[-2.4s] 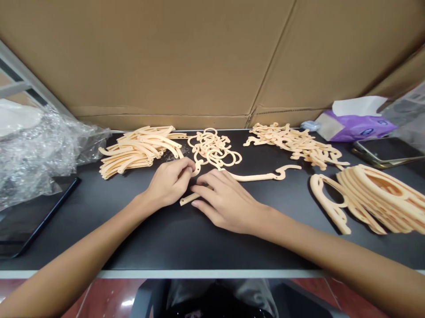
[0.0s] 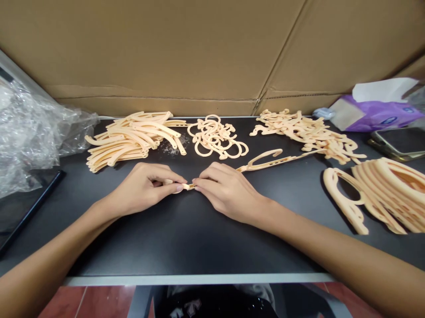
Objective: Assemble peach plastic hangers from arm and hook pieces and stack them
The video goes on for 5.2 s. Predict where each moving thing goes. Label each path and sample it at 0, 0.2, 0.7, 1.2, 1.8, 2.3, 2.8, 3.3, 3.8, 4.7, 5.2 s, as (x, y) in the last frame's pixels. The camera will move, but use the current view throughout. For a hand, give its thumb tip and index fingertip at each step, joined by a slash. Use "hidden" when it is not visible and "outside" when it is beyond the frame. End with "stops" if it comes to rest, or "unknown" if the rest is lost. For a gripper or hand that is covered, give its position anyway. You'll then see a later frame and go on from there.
peach folding plastic hanger: (240, 170) (240, 170) (238, 171) (241, 172) (242, 170) (239, 172) (242, 171) (243, 170) (244, 169) (245, 149) (223, 116)
small peach hanger end piece: (179, 186) (180, 188) (181, 186) (181, 185) (181, 187) (179, 191) (173, 187) (184, 189) (186, 188) (175, 170) (153, 158)
left hand: (183, 186)/(186, 186) (184, 188)/(187, 190) (186, 187)/(187, 190) (184, 185)/(182, 191) (188, 185)/(184, 192) (184, 189)/(183, 196) (185, 187)/(178, 193) (181, 188)/(178, 196) (181, 188)/(183, 191) (178, 174)/(176, 174) (162, 159)/(161, 162)
right hand: (201, 185)/(196, 188) (201, 186)/(195, 189) (202, 187)/(194, 190) (201, 186)/(196, 190) (199, 188)/(195, 191) (200, 188)/(195, 193) (200, 188)/(195, 193) (199, 188)/(196, 192) (198, 188)/(195, 192) (204, 182)/(190, 177) (226, 151)/(219, 145)

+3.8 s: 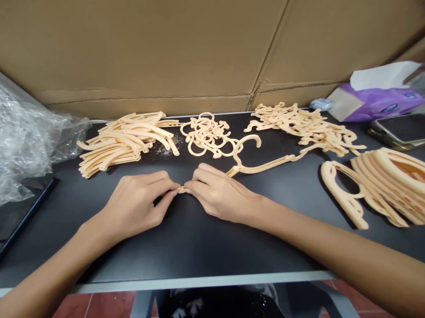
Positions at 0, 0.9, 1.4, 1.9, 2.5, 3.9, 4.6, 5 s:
peach folding plastic hanger: (238, 168) (237, 147) (212, 114) (214, 115) (204, 123) (196, 141) (216, 115) (222, 112)
small peach hanger end piece: (179, 190) (167, 172) (144, 162) (114, 155) (116, 170) (80, 182) (132, 133) (136, 121)
left hand: (174, 191)/(177, 193) (170, 176)/(169, 177) (153, 163)/(152, 165) (150, 162)/(143, 146) (220, 146)/(211, 134) (211, 153)/(212, 147) (191, 137)/(188, 139) (168, 125)/(148, 117)
right hand: (191, 189)/(190, 193) (195, 184)/(181, 179) (215, 151)/(209, 145) (249, 121)/(247, 129) (241, 131)/(242, 137) (217, 153)/(224, 175) (244, 130)/(254, 145) (251, 126)/(261, 141)

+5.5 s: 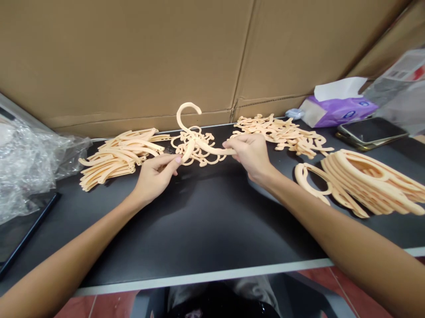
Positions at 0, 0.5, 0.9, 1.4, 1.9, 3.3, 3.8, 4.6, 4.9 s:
peach folding plastic hanger: (193, 140) (198, 131) (191, 139) (188, 145) (196, 167) (197, 173) (203, 179) (209, 196) (208, 199)
small peach hanger end piece: (142, 145) (154, 149) (148, 157) (153, 157) (162, 147) hidden hidden hidden hidden
left hand: (182, 161)/(183, 169) (173, 149)/(177, 153) (176, 151)/(178, 152) (176, 154)/(177, 155) (190, 164)/(188, 174) (196, 173)/(193, 155) (204, 198)/(198, 159) (200, 211)/(207, 176) (200, 210)/(211, 179)
right hand: (225, 144)/(233, 154) (226, 142)/(234, 153) (218, 151)/(231, 160) (226, 137)/(228, 141) (220, 136)/(231, 145) (202, 179)/(204, 168) (205, 159)/(218, 163) (202, 167)/(213, 179) (209, 219)/(210, 183)

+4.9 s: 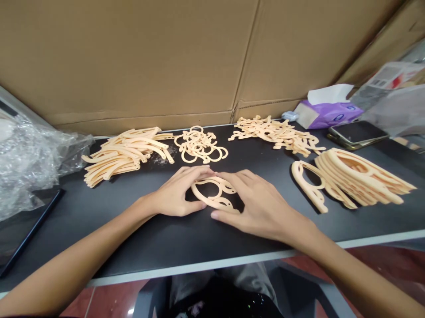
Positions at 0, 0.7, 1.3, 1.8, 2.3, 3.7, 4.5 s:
peach folding plastic hanger: (214, 193) (305, 192) (322, 182) (320, 181) (319, 180) stops
curved peach hanger arm: hidden hidden hidden hidden hidden (150, 151) (173, 162)
left hand: (205, 204)/(215, 174) (205, 203)/(214, 175) (206, 203)/(214, 179) (206, 203)/(215, 179) (206, 203)/(216, 180) (180, 170)/(189, 167) (185, 169)/(188, 169)
right hand: (215, 211)/(215, 178) (304, 214)/(320, 195) (321, 192)/(340, 191) (320, 192)/(336, 192) (318, 192)/(331, 194) (212, 157)/(213, 159) (263, 135)/(259, 132)

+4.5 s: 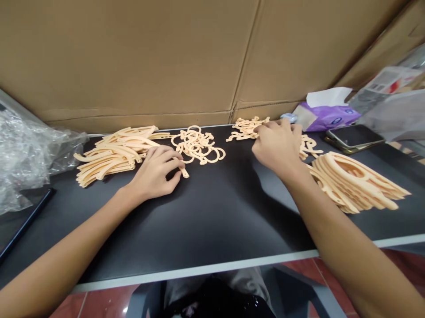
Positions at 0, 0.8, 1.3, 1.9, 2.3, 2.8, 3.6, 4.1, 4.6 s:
curved peach hanger arm: (169, 163) (181, 179) (178, 174) (177, 177) (179, 174) (184, 180) (184, 166) (171, 166) (175, 171)
peach hanger hook: hidden hidden (210, 156) (198, 163) (198, 165) (199, 163) (204, 151) (206, 147) (206, 136)
left hand: (181, 171)/(184, 170) (194, 183)/(198, 182) (186, 177)/(192, 177) (194, 179)/(194, 181) (193, 180)/(199, 178) (195, 183)/(198, 183) (185, 172)/(183, 159) (175, 170)/(181, 167) (189, 176)/(196, 172)
right hand: (261, 137)/(256, 134) (264, 146)/(259, 144) (212, 161)/(207, 159) (202, 170)/(203, 173) (205, 168)/(204, 174) (209, 166)/(208, 173) (211, 162)/(206, 162) (209, 160)/(206, 157) (213, 150)/(209, 147)

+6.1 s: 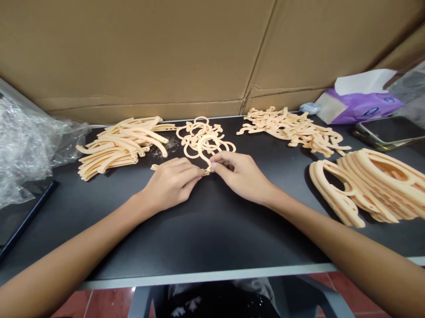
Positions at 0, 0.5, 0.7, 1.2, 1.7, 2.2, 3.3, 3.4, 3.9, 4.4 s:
peach hanger hook: (207, 154) (206, 156) (206, 157) (212, 152) (215, 150) (218, 152) (218, 164) (217, 165) (215, 168) (214, 168)
left hand: (200, 177)/(205, 177) (200, 178)/(204, 179) (200, 178)/(204, 178) (201, 177)/(204, 178) (202, 179)/(204, 178) (201, 179)/(205, 178) (206, 185)/(206, 187) stops
right hand: (213, 165)/(207, 168) (213, 171)/(211, 173) (212, 173)/(208, 168) (206, 168)/(212, 169) (210, 163)/(210, 161) (207, 166)/(213, 164) (208, 184)/(218, 178) (208, 186)/(217, 180) (206, 186)/(214, 181) (208, 182)/(211, 180)

